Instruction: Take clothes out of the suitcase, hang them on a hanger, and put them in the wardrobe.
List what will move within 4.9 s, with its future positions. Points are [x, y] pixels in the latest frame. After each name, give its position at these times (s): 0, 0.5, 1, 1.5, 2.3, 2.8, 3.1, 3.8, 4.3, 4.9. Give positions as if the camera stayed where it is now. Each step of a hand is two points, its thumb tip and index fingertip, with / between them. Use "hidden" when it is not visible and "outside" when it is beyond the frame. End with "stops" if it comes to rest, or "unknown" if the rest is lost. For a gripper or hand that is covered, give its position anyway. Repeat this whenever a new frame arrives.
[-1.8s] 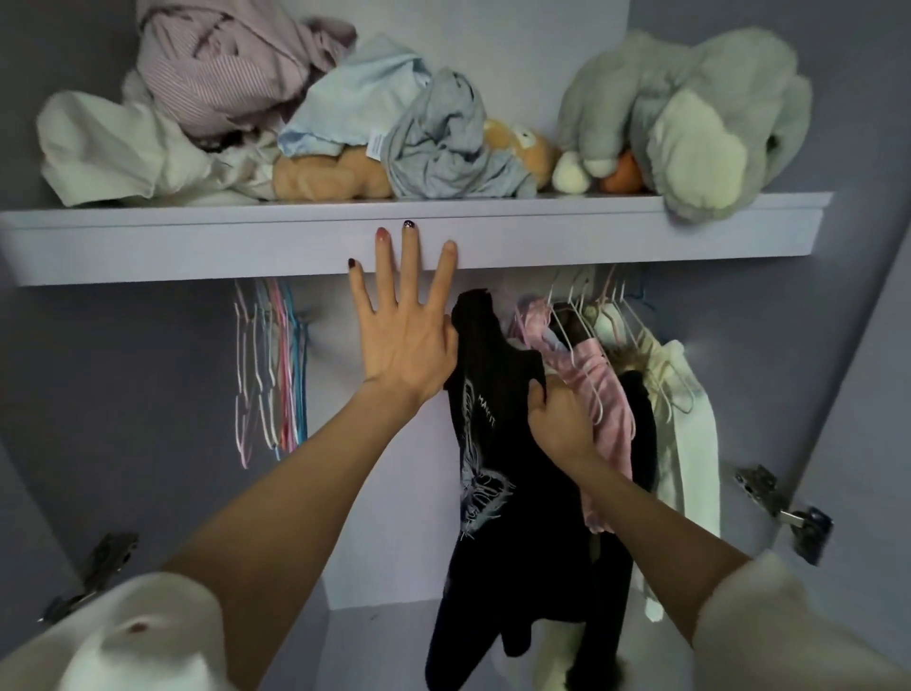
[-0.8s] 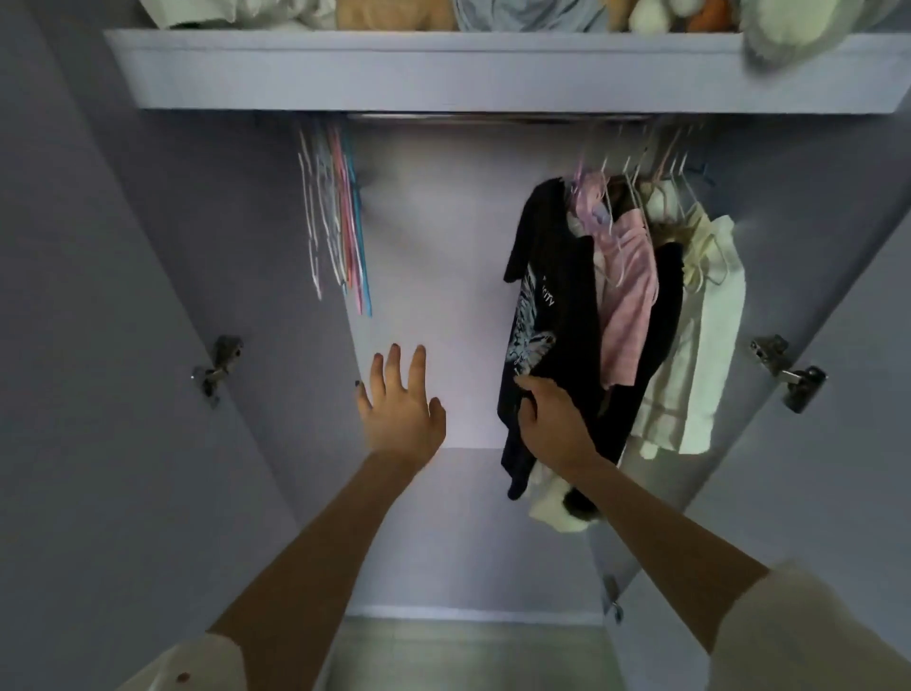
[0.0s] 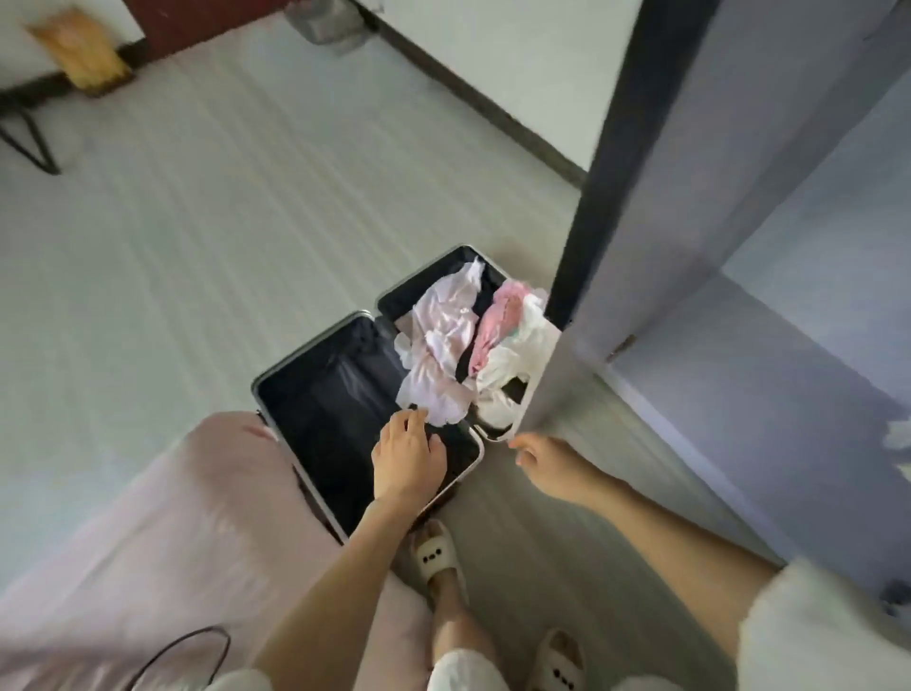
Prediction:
black tank top: hidden hidden [382, 477] [392, 474] [420, 454] [838, 443] outside outside outside outside
left hand: [433, 431]/[424, 404] [345, 411]/[340, 398] [368, 471]/[349, 453] [352, 455]/[349, 455] [428, 389]/[424, 413] [865, 369]/[829, 385] outside outside outside outside
right hand: [522, 449]/[510, 443] [422, 398]/[419, 394] [427, 453]/[423, 443] [432, 457]/[428, 447] [449, 455]/[438, 447] outside outside outside outside outside

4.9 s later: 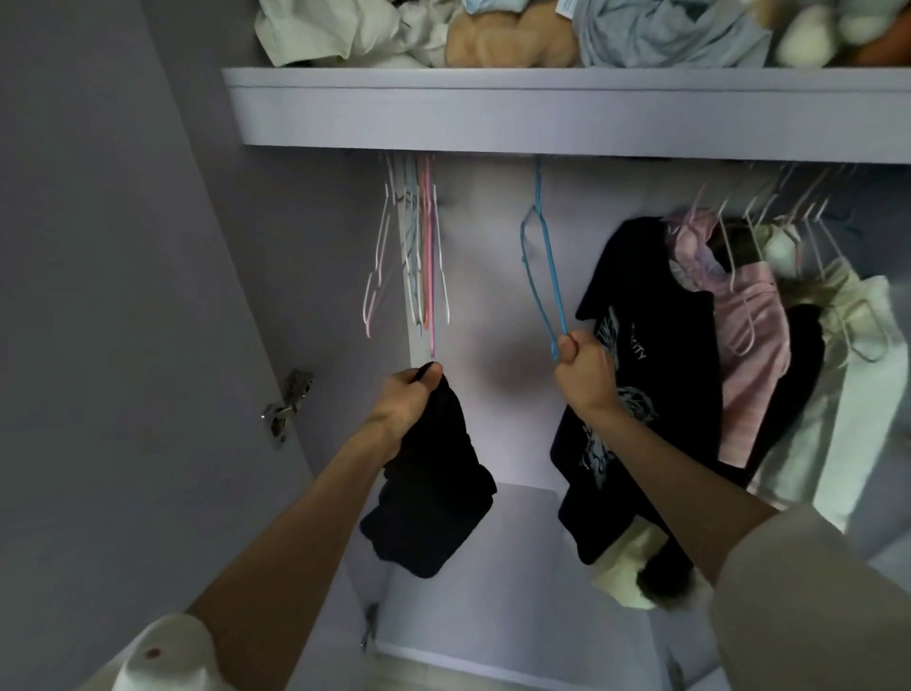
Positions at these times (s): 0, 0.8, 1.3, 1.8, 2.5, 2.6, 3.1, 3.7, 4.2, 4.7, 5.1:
black tank top: [431, 484] [515, 475] [558, 527] [527, 564] [461, 524] [470, 509] [532, 534] [520, 531] [455, 539] [491, 535] [497, 537]
blue hanger: [542, 271] [600, 290] [585, 374] [582, 418] [512, 481] [496, 475] [514, 408] [563, 472] [550, 468] [540, 463] [542, 457]
left hand: [437, 363]/[442, 380] [523, 373]/[524, 382] [561, 408]/[571, 412] [551, 476]/[558, 493] [465, 445]/[473, 444] [481, 433]/[491, 424] [508, 465]/[507, 465] [412, 454]/[429, 453] [397, 413]/[398, 380] [427, 420]/[413, 391] [435, 408]/[403, 367]
right hand: [570, 342]/[566, 349] [637, 402]/[635, 399] [655, 520]/[648, 529] [642, 436]/[622, 448] [582, 446]/[564, 466] [564, 443]/[543, 464] [595, 392]/[575, 414] [627, 415]/[614, 433] [610, 417]/[596, 443] [618, 418]/[601, 445] [598, 403]/[579, 431]

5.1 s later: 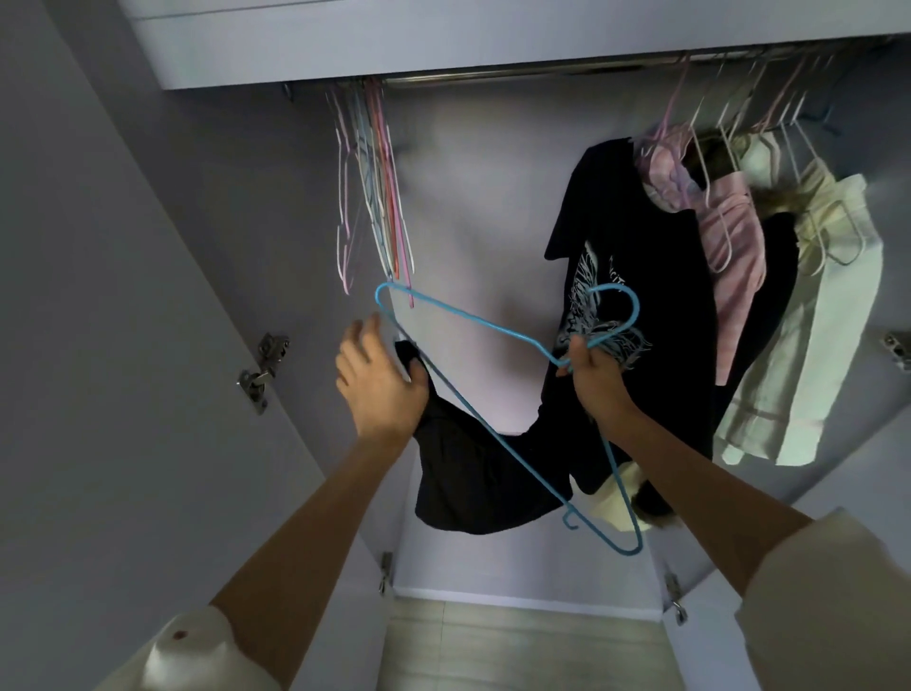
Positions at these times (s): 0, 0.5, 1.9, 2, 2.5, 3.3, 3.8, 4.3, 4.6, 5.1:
black tank top: [484, 473] [477, 508] [518, 500] [517, 493] [515, 500] [504, 500] [518, 501] [511, 506] [493, 527] [471, 493]
blue hanger: [520, 392] [522, 420] [510, 390] [507, 389] [512, 393] [495, 392] [508, 394] [502, 388] [491, 393] [472, 407]
left hand: [409, 356]/[373, 318] [510, 379]/[504, 384] [449, 373]/[460, 376] [451, 374]/[460, 377] [457, 376]/[462, 391] [452, 357]/[452, 367] [470, 372]/[472, 393] [462, 357]/[465, 374] [461, 357]/[464, 370] [454, 348]/[447, 363]
right hand: [573, 334]/[557, 365] [535, 366]/[530, 391] [656, 410]/[633, 386] [644, 409]/[626, 388] [650, 393]/[634, 378] [646, 391]/[643, 372] [647, 388]/[643, 368] [649, 390]/[650, 365] [643, 410]/[636, 400] [621, 398]/[643, 418]

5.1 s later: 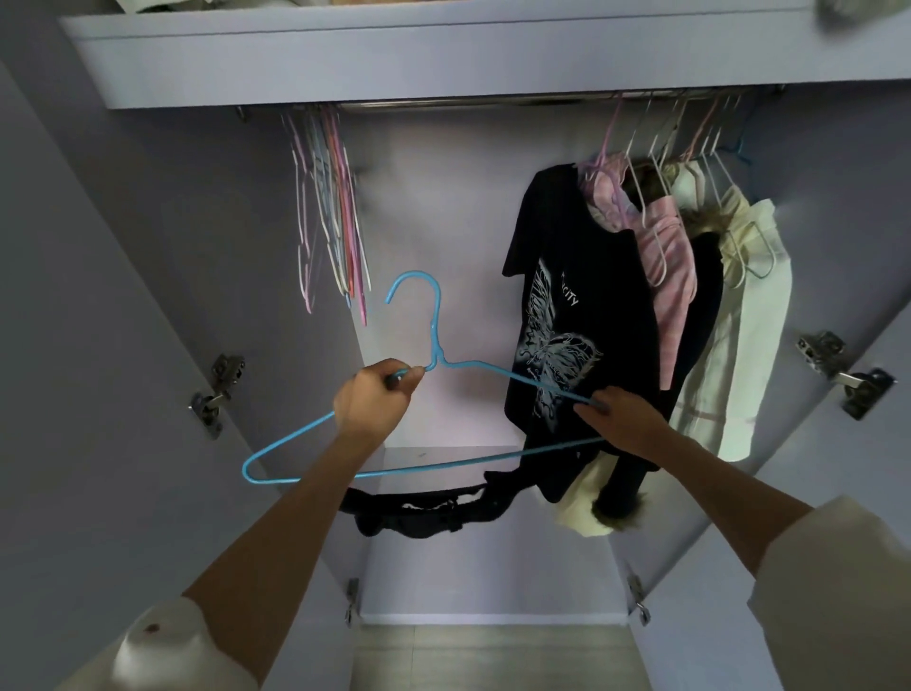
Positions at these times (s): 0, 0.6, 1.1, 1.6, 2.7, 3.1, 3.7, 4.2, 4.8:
black tank top: [438, 510] [593, 523] [547, 391] [579, 395] [594, 418] stops
blue hanger: [434, 420] [538, 400] [586, 220] [592, 222] [627, 235] stops
left hand: [416, 363]/[410, 378] [481, 361]/[469, 340] [542, 214]/[553, 172] [522, 169]/[546, 57] [482, 455]/[476, 382] outside outside outside outside
right hand: [577, 406]/[597, 424] [625, 420]/[643, 438] [646, 275]/[620, 271] [624, 270]/[620, 273] [558, 473]/[554, 449] outside outside outside outside

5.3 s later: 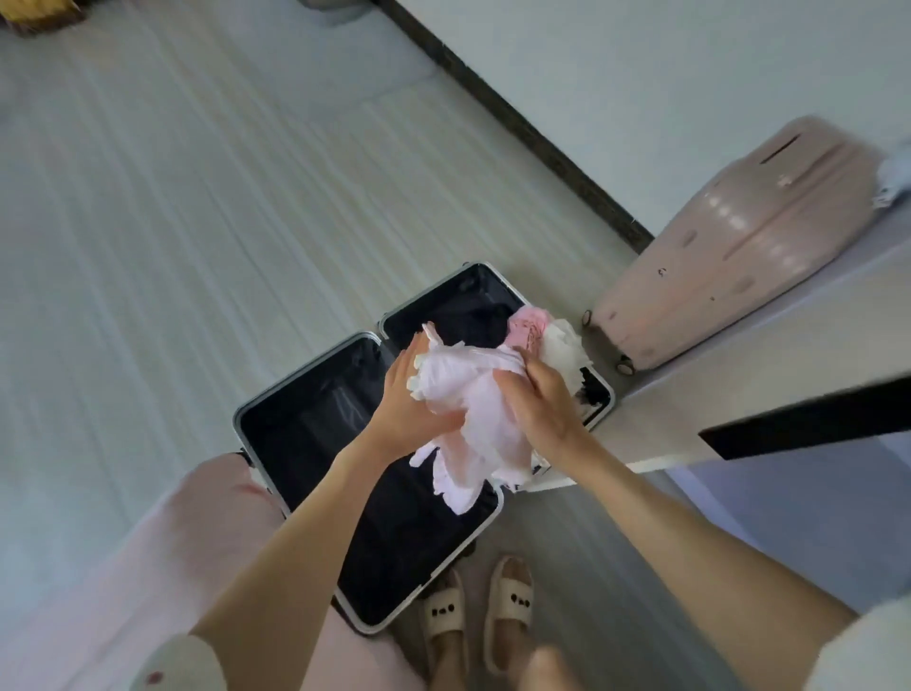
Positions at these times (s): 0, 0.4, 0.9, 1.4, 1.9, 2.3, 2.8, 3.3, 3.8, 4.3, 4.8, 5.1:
pale pink frilly blouse: [473, 413] [588, 587] outside outside outside outside outside outside outside outside outside outside
left hand: [473, 407]/[446, 363] [645, 554]/[620, 522] outside unknown
right hand: [499, 369]/[503, 386] [709, 531]/[718, 562] outside unknown

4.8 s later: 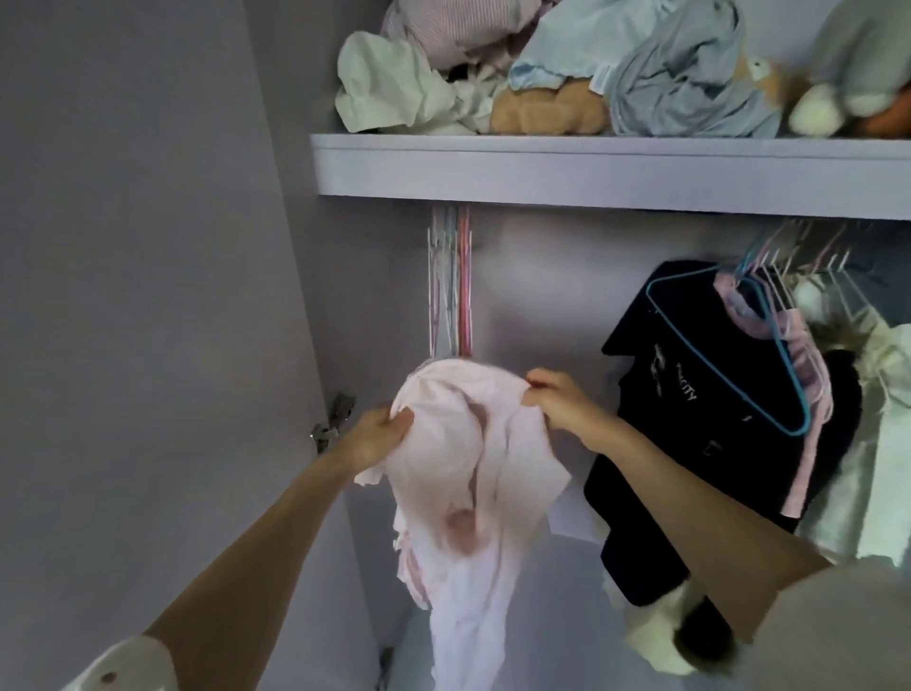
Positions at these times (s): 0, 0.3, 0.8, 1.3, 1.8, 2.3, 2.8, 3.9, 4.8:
pale pink frilly blouse: [467, 484] [429, 509] [422, 516] [432, 561] outside [615, 682] outside [568, 596] [490, 591]
white wire hanger: hidden [474, 286] [496, 283] [570, 350] [597, 459] [639, 450] [659, 467] [699, 493] [615, 522]
left hand: [411, 408]/[413, 424] [436, 408]/[435, 408] [411, 402]/[408, 410] [435, 450]/[420, 435] [525, 537]/[503, 500] [613, 480]/[647, 534] [676, 599]/[659, 546] [466, 465]/[452, 440] [492, 441]/[490, 412]
right hand: [525, 397]/[523, 395] [490, 337]/[482, 341] [500, 318]/[493, 323] [557, 461]/[554, 473] [608, 657]/outside [669, 617]/[655, 597] [719, 468]/[722, 491] [656, 408]/[645, 412] [591, 411]/[573, 426]

